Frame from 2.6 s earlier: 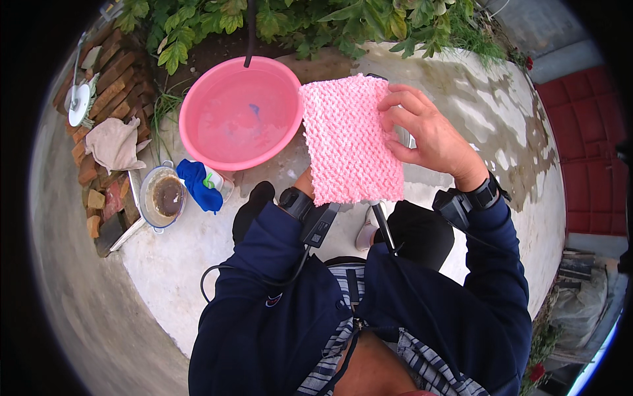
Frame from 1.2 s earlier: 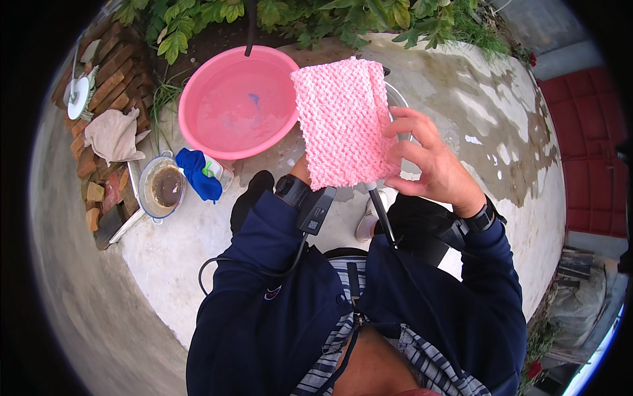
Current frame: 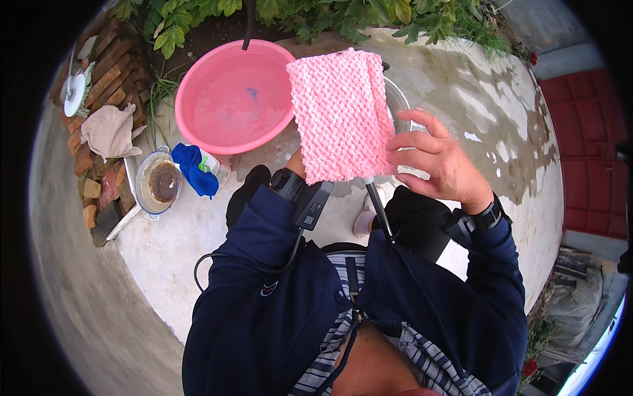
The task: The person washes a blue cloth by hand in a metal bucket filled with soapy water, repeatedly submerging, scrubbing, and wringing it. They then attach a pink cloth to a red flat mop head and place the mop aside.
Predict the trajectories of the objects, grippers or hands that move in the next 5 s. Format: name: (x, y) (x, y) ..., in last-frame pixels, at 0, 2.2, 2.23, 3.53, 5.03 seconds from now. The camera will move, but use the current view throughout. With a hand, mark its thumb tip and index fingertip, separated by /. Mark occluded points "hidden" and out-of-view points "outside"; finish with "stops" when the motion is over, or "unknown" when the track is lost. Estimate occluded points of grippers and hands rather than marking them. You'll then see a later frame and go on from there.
flat mop with pink pad: (341, 117) (345, 119) (346, 118) (355, 128) (362, 127)
left hand: (360, 130)/(376, 111) (338, 108)/(373, 105) (344, 112)/(374, 106) (353, 100)/(371, 87) (355, 110)/(371, 102)
right hand: (405, 173)/(397, 160) (384, 152)/(390, 95) (383, 154)/(385, 96) (351, 109)/(330, 101) (344, 72)/(332, 65)

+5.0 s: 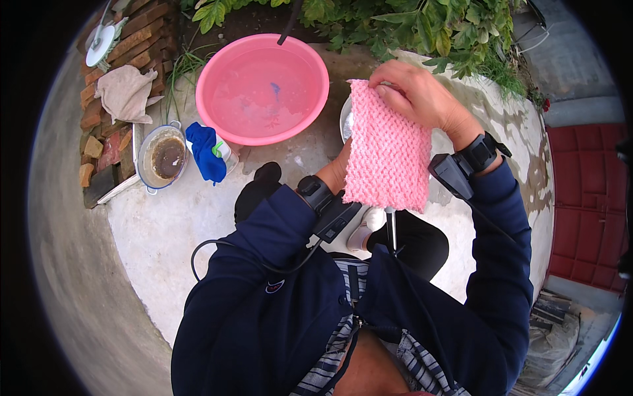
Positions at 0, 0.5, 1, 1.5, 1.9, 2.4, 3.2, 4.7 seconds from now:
flat mop with pink pad: (389, 147) (390, 147) (391, 147) (386, 142) (385, 141) (383, 139) stops
left hand: (384, 129)/(399, 124) (381, 134)/(394, 139) (380, 131)/(399, 136) (387, 116)/(402, 112) (380, 118)/(400, 115) (378, 119)/(399, 114) (374, 118)/(397, 122) (364, 113)/(396, 119)
right hand: (387, 92)/(376, 82) (382, 82)/(379, 77) (368, 83)/(366, 94) (386, 111)/(372, 100) (394, 141)/(376, 134) (387, 157)/(368, 147) (382, 177)/(368, 168) (389, 201)/(372, 189)

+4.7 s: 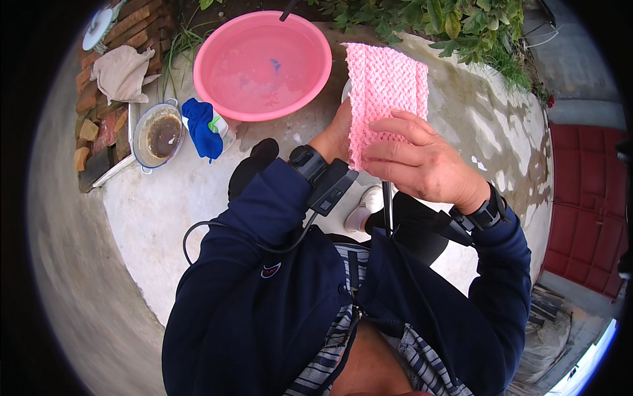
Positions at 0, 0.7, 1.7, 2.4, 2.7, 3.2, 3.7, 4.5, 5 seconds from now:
flat mop with pink pad: (387, 109) (384, 109) (378, 101) (367, 104) (360, 98) (354, 100) (359, 92) (376, 97) (336, 57)
left hand: (369, 86)/(402, 94) (376, 84)/(413, 100) (365, 79)/(386, 89) (344, 87)/(360, 92) (332, 90)/(343, 92) (331, 85)/(344, 91) (340, 76)/(357, 86) (364, 79)/(379, 82) (313, 46)/(335, 43)
right hand: (393, 178)/(376, 164) (436, 149)/(435, 131) (417, 117)/(409, 120) (405, 109)/(394, 113) (401, 108)/(391, 103) (392, 104)/(382, 104) (394, 119)/(383, 103) (379, 142)/(395, 99) (363, 161)/(344, 163)

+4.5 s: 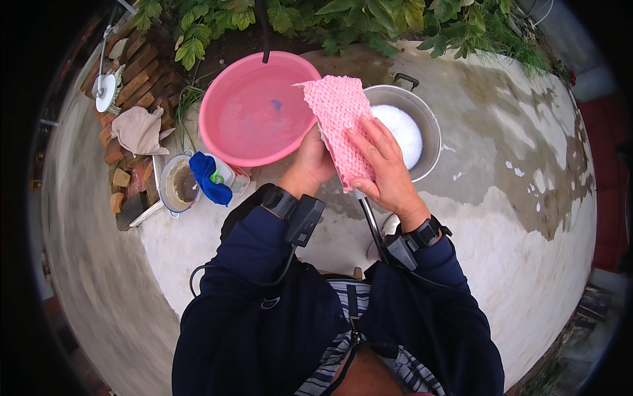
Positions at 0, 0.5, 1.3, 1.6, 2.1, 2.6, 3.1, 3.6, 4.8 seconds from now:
flat mop with pink pad: (343, 129) (290, 98) (296, 93) (307, 83) (323, 84) (334, 91) (329, 110) outside hidden
blue cloth: (209, 179) (209, 179) (200, 177) (188, 125) (301, 127) (330, 145) (177, 139) hidden hidden
left hand: (329, 112)/(352, 109) (270, 93)/(291, 83) (198, 169)/(193, 169) (170, 132)/(180, 122) (288, 114)/(298, 113) (320, 134)/(326, 134) (150, 128)/(180, 123) unknown
right hand: (349, 181)/(359, 128) (340, 202)/(326, 205) (338, 180)/(336, 189) (341, 174)/(338, 183) (356, 164)/(353, 173) (360, 152)/(356, 161) (427, 193)/(409, 212) outside/(249, 5) unknown

